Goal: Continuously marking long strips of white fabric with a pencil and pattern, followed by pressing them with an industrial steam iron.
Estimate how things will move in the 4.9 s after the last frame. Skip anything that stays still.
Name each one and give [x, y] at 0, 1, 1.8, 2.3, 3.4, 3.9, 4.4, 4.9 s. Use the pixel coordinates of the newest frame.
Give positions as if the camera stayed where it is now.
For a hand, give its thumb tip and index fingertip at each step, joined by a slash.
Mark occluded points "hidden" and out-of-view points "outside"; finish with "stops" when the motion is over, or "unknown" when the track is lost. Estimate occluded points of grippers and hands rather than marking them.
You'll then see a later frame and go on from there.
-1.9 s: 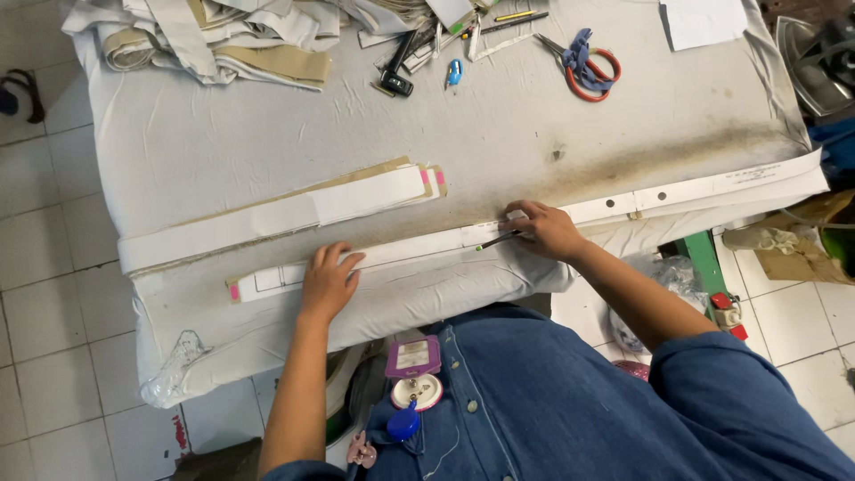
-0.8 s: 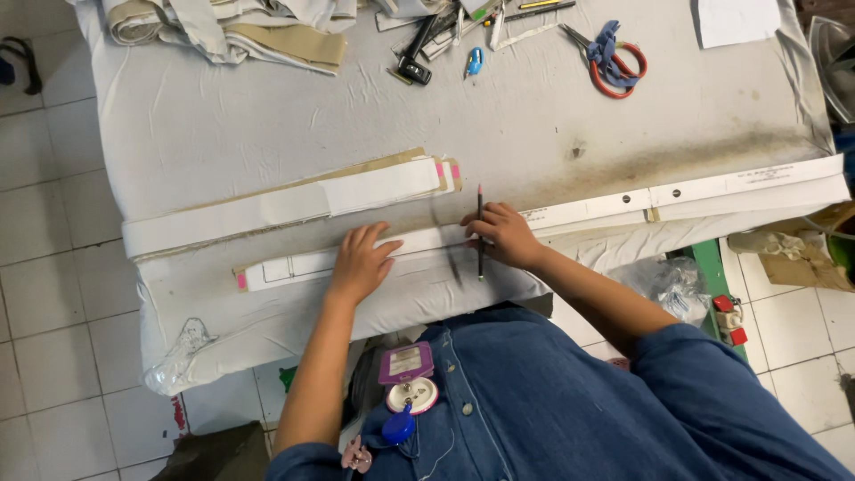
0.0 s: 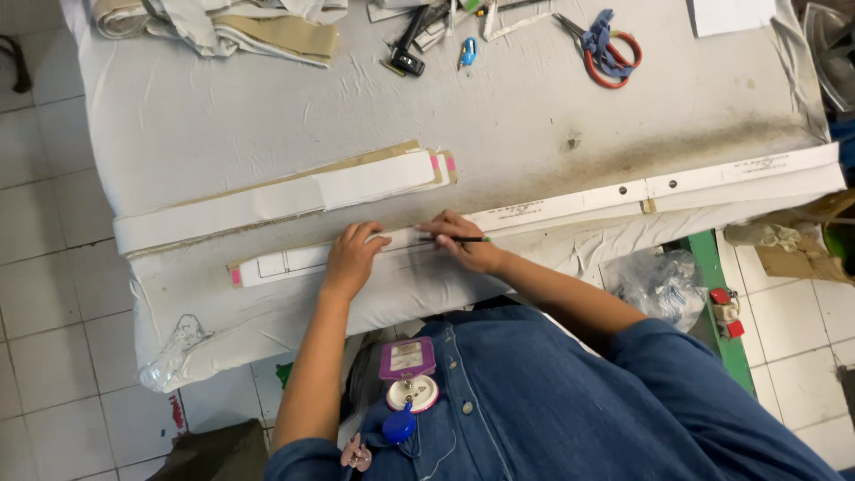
black pencil: [454, 239] [492, 234] [588, 168] [691, 135] [445, 347] [345, 353] [381, 138] [383, 102]
long card pattern strip with holes: [639, 188] [641, 187] [557, 193] [479, 160] [489, 140] stops
white and tan fabric strip: [643, 207] [642, 206] [583, 219] [583, 219] outside [298, 399] stops
white and tan fabric strip: [281, 200] [281, 200] [281, 200] [281, 200] [281, 200] [281, 200] [256, 186] [254, 173]
left hand: [376, 257]/[385, 252] [401, 258]/[413, 249] [260, 238]/[271, 222] [274, 263]/[256, 219] outside [242, 424]/[244, 429] [329, 339]/[304, 343] [361, 227]/[346, 220]
right hand: [441, 242]/[420, 234] [472, 249]/[470, 244] [582, 203]/[578, 184] [650, 165]/[657, 139] [445, 372]/[431, 363] [341, 381]/[355, 374] [376, 156]/[369, 154] [377, 136]/[379, 124]

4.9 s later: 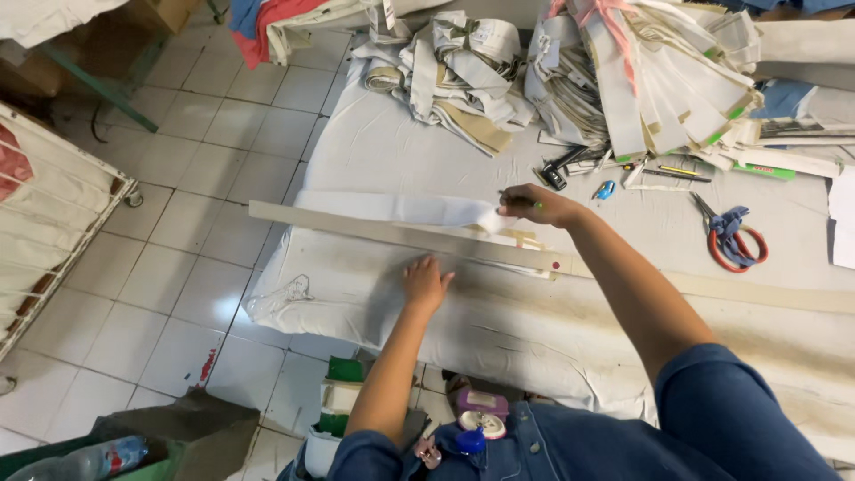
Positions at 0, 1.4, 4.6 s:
black pencil: [520, 199] [634, 242] [806, 363]
white and tan fabric strip: [401, 208] [458, 238] [510, 307]
left hand: [455, 282]/[445, 272] [571, 264]/[564, 263] unknown
right hand: [503, 220]/[508, 213] [582, 273]/[604, 258] [781, 355]/[791, 368]

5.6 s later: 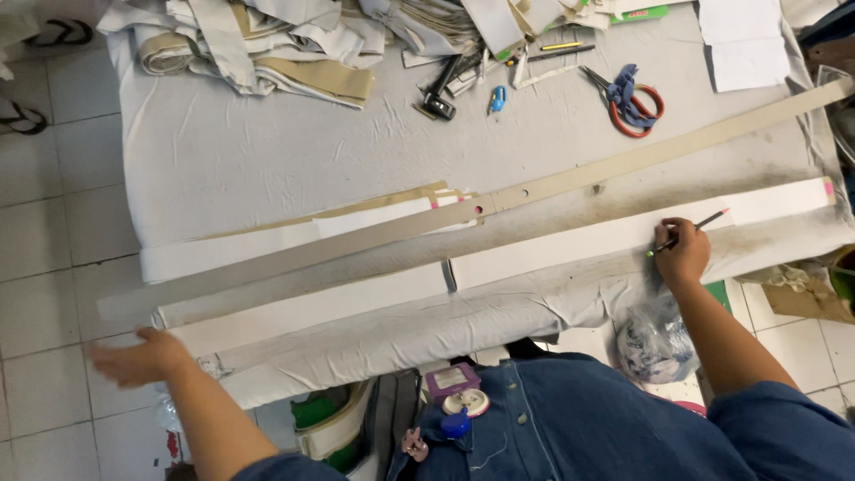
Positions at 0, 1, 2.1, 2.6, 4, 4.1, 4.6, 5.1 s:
black pencil: [689, 231] [708, 193] [538, 241] [490, 260] [503, 251] [501, 249] [758, 187] [795, 182]
long card pattern strip with holes: [502, 200] [572, 236] [441, 284] [436, 290] [452, 283] [456, 281] [478, 280] [555, 262]
white and tan fabric strip: [452, 275] [493, 297] [493, 297] [493, 297] [493, 297] [493, 297] [648, 282] [811, 243]
left hand: [150, 334]/[108, 352] [382, 290]/[386, 262] [218, 362]/[186, 382] [358, 286]/[335, 271] [359, 311]/[349, 305] [385, 307]/[381, 294] [436, 299]/[443, 287] [539, 267]/[544, 258]
right hand: [662, 233]/[666, 229] [672, 245]/[673, 204] [515, 271]/[521, 261] [478, 290]/[475, 275] [486, 281]/[492, 267] [489, 282]/[493, 267] [734, 219]/[732, 216] [761, 202]/[764, 196]

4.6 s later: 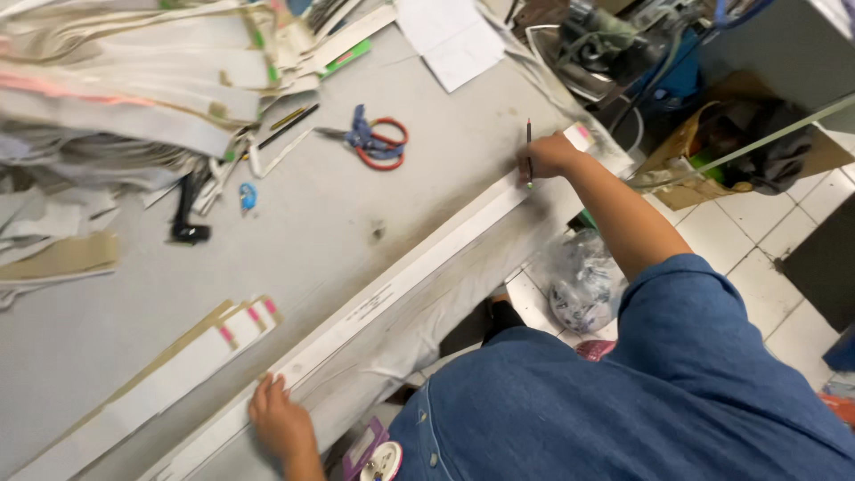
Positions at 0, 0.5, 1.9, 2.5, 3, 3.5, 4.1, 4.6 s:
black pencil: [529, 154] [564, 131] [591, 19] [591, 116] [575, 128] [524, 164] [448, 221] [393, 271]
long card pattern strip with holes: [283, 379] [328, 340] [381, 280] [327, 341] [304, 353] [292, 359] [286, 378] [289, 376]
white and tan fabric strip: [305, 383] [439, 272] [509, 168] [469, 224] [426, 257] [379, 290] [317, 356] [248, 422]
industrial steam iron: [594, 56] [594, 56] [578, 61] [580, 152] [564, 160] [521, 189] [455, 242] [404, 285]
left hand: [283, 400]/[284, 384] [370, 319]/[371, 308] [561, 179]/[558, 161] [518, 204]/[515, 205] [502, 229]/[498, 212] [438, 276]/[423, 254] [391, 319]/[388, 308] [288, 381]/[273, 368]
right hand: [525, 189]/[524, 187] [546, 161]/[547, 154] [568, 41]/[582, 45] [582, 147]/[585, 134] [568, 167]/[564, 150] [525, 203]/[515, 185] [451, 259]/[444, 237] [395, 320]/[392, 288]

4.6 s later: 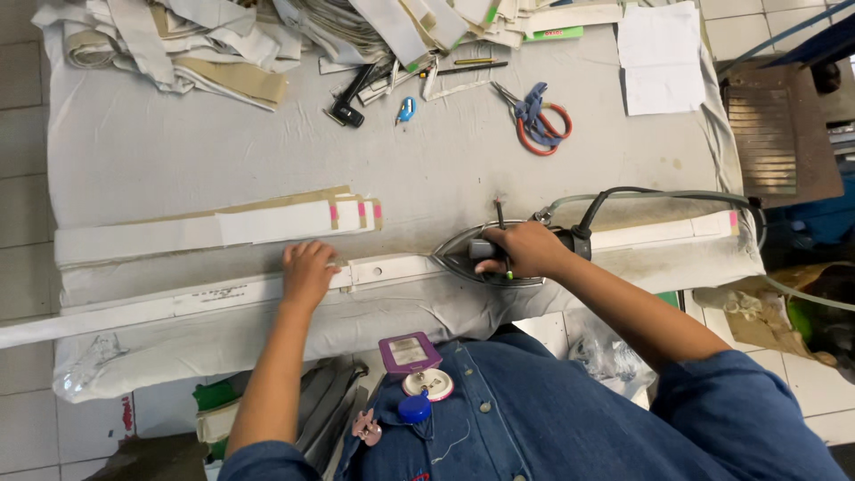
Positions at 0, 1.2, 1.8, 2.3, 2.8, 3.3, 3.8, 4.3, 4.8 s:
black pencil: [504, 238] [408, 216] [505, 299] [569, 354] [394, 226] [339, 245] [287, 248] [205, 271] [106, 272]
long card pattern strip with holes: [353, 274] [373, 276] [357, 268] [361, 265] [342, 265] [340, 270] [364, 269] [339, 266] [331, 279]
white and tan fabric strip: [353, 287] [373, 288] [345, 280] [342, 277] [372, 277] [358, 283] [393, 281] [385, 273] [368, 286]
industrial steam iron: [497, 255] [391, 264] [389, 251] [389, 251] [386, 250] [338, 264] [285, 271] [193, 289] [96, 301]
left hand: [349, 277]/[344, 260] [266, 302]/[261, 286] [84, 329]/[41, 352] [7, 325]/[12, 333] [299, 272]/[289, 248] [273, 299]/[272, 283] [232, 305]/[232, 292] [153, 316]/[146, 292] [84, 329]/[77, 316]
right hand: [483, 279]/[491, 251] [401, 276]/[406, 231] unknown

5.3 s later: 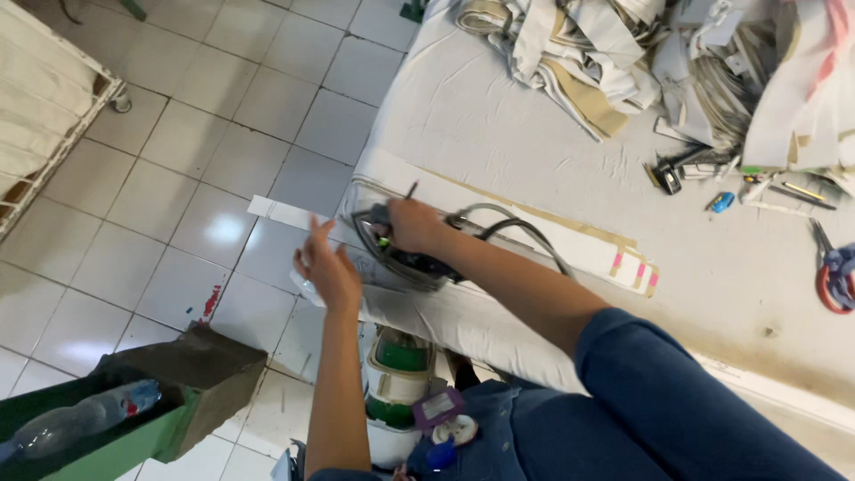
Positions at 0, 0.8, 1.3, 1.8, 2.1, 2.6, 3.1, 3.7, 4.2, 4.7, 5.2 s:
black pencil: [398, 214] [575, 318] outside outside [759, 361] [619, 271] [418, 274] [616, 340] [741, 396] outside outside
long card pattern strip with holes: [601, 327] [622, 329] [607, 314] [597, 313] [592, 312] [647, 331] [647, 335] [602, 320] [574, 316] [703, 360] [741, 376]
white and tan fabric strip: [596, 339] [596, 339] [596, 339] [596, 339] [603, 327] [646, 346] [646, 346] [609, 334] [573, 330] [734, 385] [788, 403]
industrial steam iron: [405, 249] [563, 335] outside outside outside stops
left hand: [352, 250]/[337, 224] [467, 289]/[482, 257] [594, 333]/[583, 313] unknown
right hand: [382, 235]/[397, 226] [547, 320]/[558, 324] outside outside [746, 369]/[748, 357] [631, 264]/[599, 255] [401, 278]/[396, 271] [591, 346]/[588, 340] [726, 397]/[704, 384] outside outside

